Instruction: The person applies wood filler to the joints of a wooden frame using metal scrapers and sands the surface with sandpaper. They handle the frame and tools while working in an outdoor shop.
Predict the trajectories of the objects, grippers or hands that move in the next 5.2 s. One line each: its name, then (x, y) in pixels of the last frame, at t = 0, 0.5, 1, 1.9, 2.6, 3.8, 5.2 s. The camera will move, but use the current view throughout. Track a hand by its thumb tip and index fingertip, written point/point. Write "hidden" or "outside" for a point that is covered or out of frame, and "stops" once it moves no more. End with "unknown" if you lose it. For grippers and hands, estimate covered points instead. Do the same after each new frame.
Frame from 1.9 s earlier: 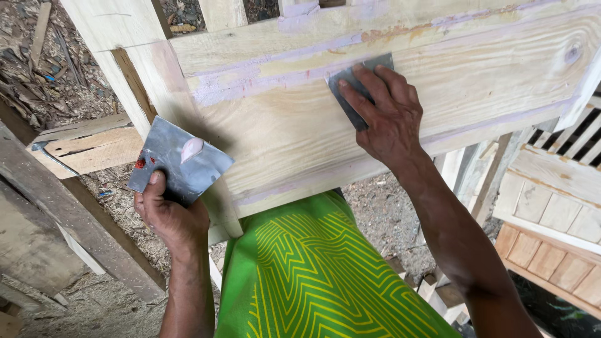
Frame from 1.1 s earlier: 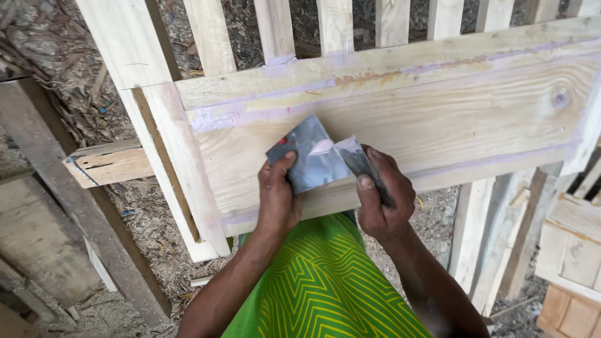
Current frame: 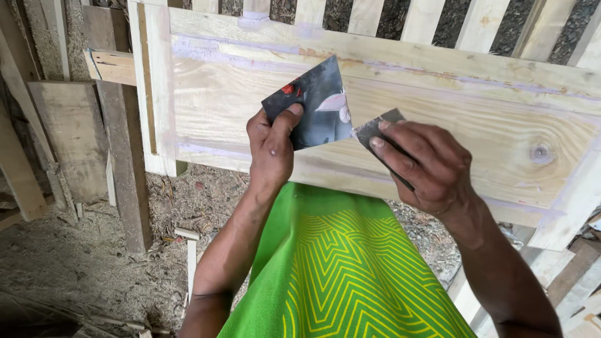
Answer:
metal scraper with red spots and pink filler blob: (313, 106) (278, 87) (156, 84) (162, 97) (206, 57) (303, 116) (302, 119)
plain gray metal scraper: (388, 146) (331, 112) (230, 38) (209, 27) (248, 68) (376, 55) (375, 53)
left hand: (294, 109)/(304, 102) (263, 94)/(273, 95) (133, 90)/(137, 82) (141, 101)/(150, 94) (186, 54)/(199, 47) (288, 116)/(297, 117) (287, 116)/(294, 121)
right hand: (391, 148)/(381, 136) (339, 128)/(311, 114) (234, 60)/(204, 29) (209, 63)/(189, 18) (257, 83)/(234, 62) (364, 89)/(353, 45) (368, 83)/(359, 39)

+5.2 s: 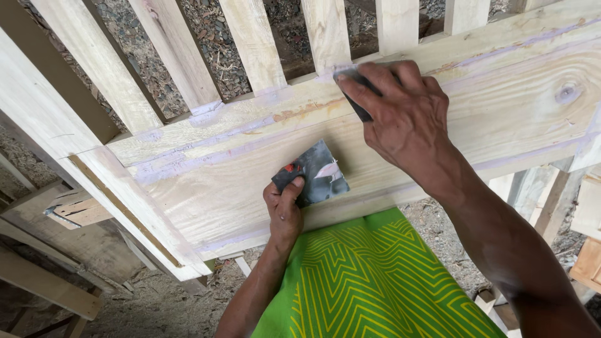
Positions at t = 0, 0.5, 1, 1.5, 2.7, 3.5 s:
metal scraper with red spots and pink filler blob: (313, 175) (312, 174) (310, 172) (320, 162) (390, 98) (380, 138)
plain gray metal scraper: (366, 89) (432, 86) (423, 78) (416, 96) (528, 108) (488, 52)
left hand: (297, 181)/(304, 179) (296, 179)/(303, 181) (295, 178)/(303, 180) (305, 168)/(309, 158) (383, 123)/(382, 109) (370, 147)/(372, 141)
right hand: (372, 122)/(343, 83) (429, 112)/(399, 82) (426, 105)/(397, 75) (415, 123)/(397, 91) (527, 126)/(499, 112) (479, 92)/(456, 54)

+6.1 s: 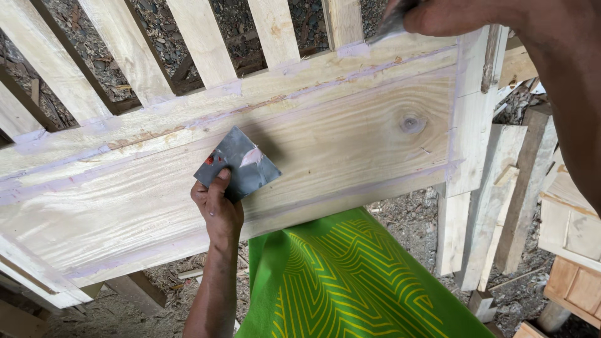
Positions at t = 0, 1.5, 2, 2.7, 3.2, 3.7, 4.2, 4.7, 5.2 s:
metal scraper with red spots and pink filler blob: (238, 164) (349, 97) (319, 133) (318, 135) (316, 137) (318, 133) (338, 125) (374, 161) (309, 207)
plain gray metal scraper: (393, 21) (427, 138) (432, 55) (430, 53) (427, 61) (427, 67) (393, 135) (453, 158) (363, 224)
left hand: (225, 175)/(229, 174) (333, 105)/(339, 110) (307, 140)/(312, 143) (306, 140)/(311, 144) (304, 140)/(309, 141) (303, 139)/(308, 136) (329, 123)/(333, 112) (352, 159)/(359, 134) (275, 206)/(278, 175)
right hand: (410, 23)/(394, 16) (433, 156)/(405, 140) (435, 77)/(409, 56) (425, 69)/(406, 55) (429, 95)/(405, 63) (428, 95)/(399, 75) (397, 149)/(401, 126) (460, 157)/(453, 137) (349, 188)/(322, 164)

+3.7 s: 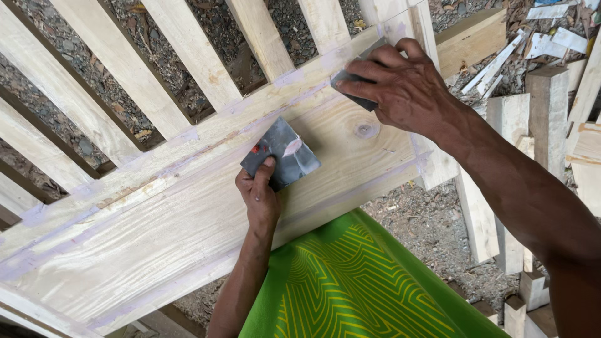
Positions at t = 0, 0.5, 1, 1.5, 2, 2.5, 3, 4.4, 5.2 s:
metal scraper with red spots and pink filler blob: (281, 155) (294, 145) (321, 175) (272, 229) outside outside outside outside outside
plain gray metal scraper: (364, 74) (326, 151) (399, 156) (336, 233) outside outside outside outside outside
left hand: (267, 164)/(273, 159) (283, 146)/(287, 135) (300, 178)/(303, 153) (240, 234)/(239, 205) outside outside outside outside outside
right hand: (374, 99)/(340, 88) (338, 161)/(326, 143) (402, 156)/(396, 137) (309, 203)/(287, 184) outside/(154, 330) outside outside outside outside

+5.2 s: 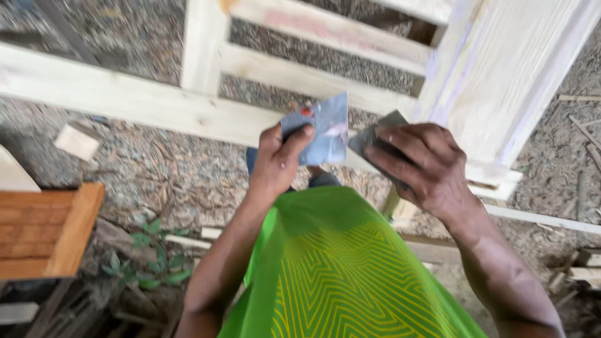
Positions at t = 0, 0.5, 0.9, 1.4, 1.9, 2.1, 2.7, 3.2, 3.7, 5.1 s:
metal scraper with red spots and pink filler blob: (319, 130) (236, 124) (231, 139) (201, 122) (220, 103) (192, 69) (128, 92) (127, 94) (131, 96) (265, 100)
plain gray metal scraper: (383, 145) (281, 143) (350, 97) (262, 99) (260, 90) (271, 96) (252, 38) (255, 42) (254, 51) (298, 101)
left hand: (309, 131)/(313, 121) (220, 114)/(233, 115) (212, 139)/(224, 130) (184, 124)/(197, 113) (205, 102)/(213, 87) (173, 83)/(188, 76) (114, 108)/(123, 103) (111, 106)/(120, 100) (114, 107)/(122, 100) (241, 100)/(250, 86)
right hand: (375, 161)/(368, 149) (293, 166)/(281, 141) (359, 100)/(359, 82) (278, 118)/(245, 116) (291, 117)/(245, 121) (307, 116)/(267, 123) (273, 51)/(247, 66) (271, 63)/(246, 71) (273, 71)/(247, 78) (299, 111)/(291, 77)

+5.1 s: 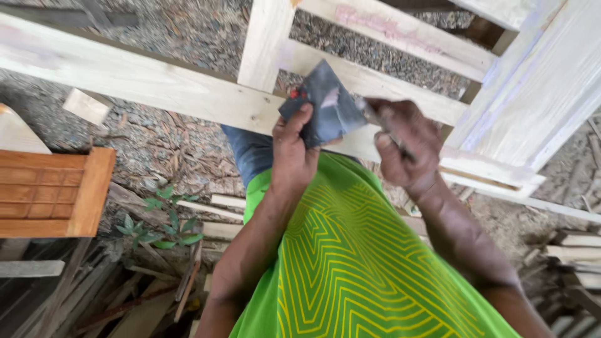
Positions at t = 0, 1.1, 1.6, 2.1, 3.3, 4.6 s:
metal scraper with red spots and pink filler blob: (324, 105) (294, 97) (327, 88) (314, 115) (270, 60) (362, 123)
plain gray metal scraper: (383, 127) (345, 143) (487, 154) (378, 213) (356, 225) (407, 242)
left hand: (303, 106)/(307, 88) (277, 97)/(280, 77) (317, 76)/(326, 54) (333, 106)/(347, 104) (268, 46)/(288, 32) (369, 116)/(379, 101)
right hand: (379, 134)/(384, 106) (356, 186)/(361, 158) (500, 185)/(504, 157) (411, 210)/(397, 198) (375, 232)/(371, 218) (412, 251)/(416, 238)

